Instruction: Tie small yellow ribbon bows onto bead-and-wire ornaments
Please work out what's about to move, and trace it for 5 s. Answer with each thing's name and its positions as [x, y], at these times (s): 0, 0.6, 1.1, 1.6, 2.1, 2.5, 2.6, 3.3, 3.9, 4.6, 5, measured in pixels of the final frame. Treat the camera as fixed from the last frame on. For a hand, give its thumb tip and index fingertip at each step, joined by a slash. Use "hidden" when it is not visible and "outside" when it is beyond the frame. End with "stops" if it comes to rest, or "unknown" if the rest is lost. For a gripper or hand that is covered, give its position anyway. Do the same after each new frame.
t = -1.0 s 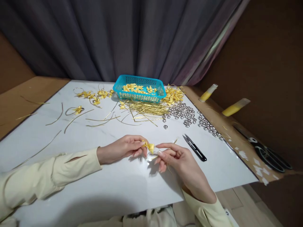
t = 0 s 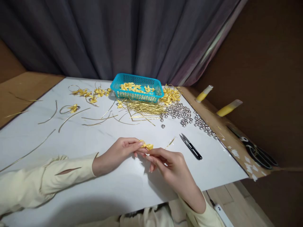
small yellow ribbon bow: [148, 146] [148, 150] [147, 145] [146, 145] [146, 146] [147, 146] [147, 146] [146, 147] [146, 148] [146, 151] [146, 152]
left hand: [145, 143]/[145, 153] [147, 147]/[148, 153] [145, 144]/[147, 151] [144, 145]/[147, 154] [145, 146]/[146, 155] [145, 146]/[145, 155] [145, 146]/[145, 155] [144, 148]/[145, 156] [143, 151]/[143, 159] [143, 154]/[144, 161] [143, 156]/[143, 165]
right hand: [149, 156]/[144, 156] [153, 150]/[154, 151] [154, 151]/[149, 152] [157, 156]/[153, 161] [151, 155]/[150, 165] [152, 156]/[152, 167] [151, 156]/[152, 168] [150, 157]/[152, 167] [149, 158]/[148, 167] stops

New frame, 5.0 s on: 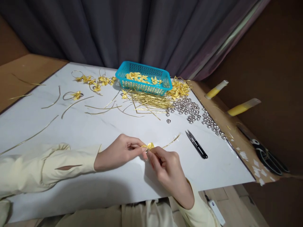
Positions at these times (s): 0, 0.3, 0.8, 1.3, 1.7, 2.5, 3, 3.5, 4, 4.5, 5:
small yellow ribbon bow: [150, 146] [149, 147] [151, 142] [151, 137] [152, 137] [152, 141] [152, 142] [152, 144] [150, 145] [152, 142] [152, 144]
left hand: [146, 150]/[146, 158] [147, 151]/[146, 160] [145, 146]/[151, 147] [148, 138]/[146, 147] [148, 138]/[144, 146] [148, 139]/[145, 149] [149, 139]/[144, 150] [149, 142]/[145, 154] [149, 146]/[146, 157] [151, 144]/[149, 154] [150, 149]/[147, 158]
right hand: [152, 154]/[149, 163] [150, 154]/[148, 163] [152, 147]/[150, 156] [152, 150]/[150, 153] [155, 149]/[156, 157] [154, 151]/[149, 160] [154, 152]/[152, 165] [152, 153]/[152, 166] [151, 154]/[151, 166] [153, 151]/[151, 162] [152, 154]/[153, 169]

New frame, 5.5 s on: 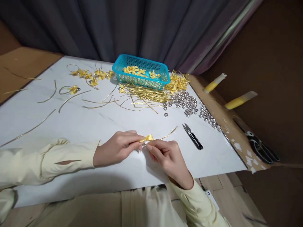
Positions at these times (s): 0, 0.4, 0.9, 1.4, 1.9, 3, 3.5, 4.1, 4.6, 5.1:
small yellow ribbon bow: [148, 138] [149, 137] [148, 133] [149, 136] [151, 133] [152, 161] [153, 171] [153, 166] [155, 162] [153, 173]
left hand: [141, 142]/[147, 146] [143, 141]/[147, 146] [141, 137]/[145, 141] [143, 136]/[147, 140] [148, 138]/[152, 137] [153, 154]/[149, 162] [153, 164]/[153, 174] [151, 158]/[155, 166] [153, 158]/[149, 165] [153, 167]/[150, 174]
right hand: [149, 146]/[147, 157] [149, 144]/[146, 154] [147, 142]/[146, 154] [150, 139]/[151, 142] [142, 147]/[144, 147] [175, 127]/[184, 116] [145, 149]/[147, 183] [148, 143]/[145, 175] [151, 140]/[145, 172] [147, 156]/[153, 137]

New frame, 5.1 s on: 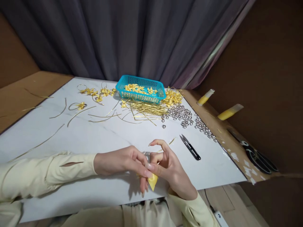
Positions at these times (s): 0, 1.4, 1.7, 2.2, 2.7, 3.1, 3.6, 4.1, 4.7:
small yellow ribbon bow: [152, 181] [148, 162] [148, 162] [149, 162] [172, 147] hidden hidden hidden hidden
thin gold wire: [138, 176] [161, 156] [160, 161] [159, 154] [172, 140] hidden hidden hidden hidden
silver bead: hidden hidden hidden hidden hidden hidden [163, 117] [162, 127] [162, 127]
left hand: [152, 175]/[150, 183] [148, 157]/[148, 167] [148, 159]/[148, 167] [148, 160]/[150, 166] [170, 147]/[170, 155] [173, 143]/[173, 143] [179, 137]/[181, 136] [172, 142]/[176, 138] [170, 146]/[174, 143]
right hand: [147, 165]/[151, 148] [176, 140]/[173, 142] [174, 145]/[170, 152] [168, 148]/[166, 135] [175, 131]/[168, 131] [162, 125]/[164, 128] [168, 118]/[169, 119] [169, 120]/[170, 122] [175, 127]/[172, 130]

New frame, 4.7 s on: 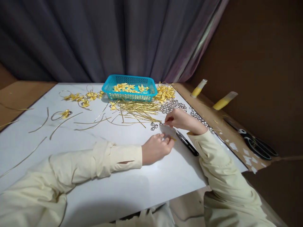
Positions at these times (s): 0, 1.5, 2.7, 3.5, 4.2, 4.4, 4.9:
right hand: [169, 124]/[166, 128] [155, 131]/[152, 130] [155, 130]/[155, 134] [163, 127]/[151, 125] [161, 127]/[153, 123] stops

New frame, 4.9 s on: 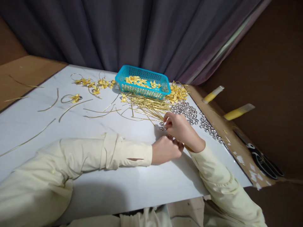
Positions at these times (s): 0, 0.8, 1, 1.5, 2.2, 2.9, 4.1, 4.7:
small yellow ribbon bow: hidden hidden hidden hidden hidden [175, 130] [163, 126] [160, 127]
left hand: [173, 146]/[176, 144] [175, 145]/[178, 141] [173, 146]/[177, 143] [174, 146]/[176, 143] [173, 145]/[176, 141] [171, 130]/[176, 132] [163, 127]/[163, 129] [159, 126]/[158, 128]
right hand: [172, 128]/[163, 125] [178, 123]/[172, 120] [173, 124]/[166, 120] [169, 125]/[160, 123] [165, 126]/[166, 126] [189, 120]/[187, 116] [189, 115]/[188, 112] [184, 111]/[184, 109]

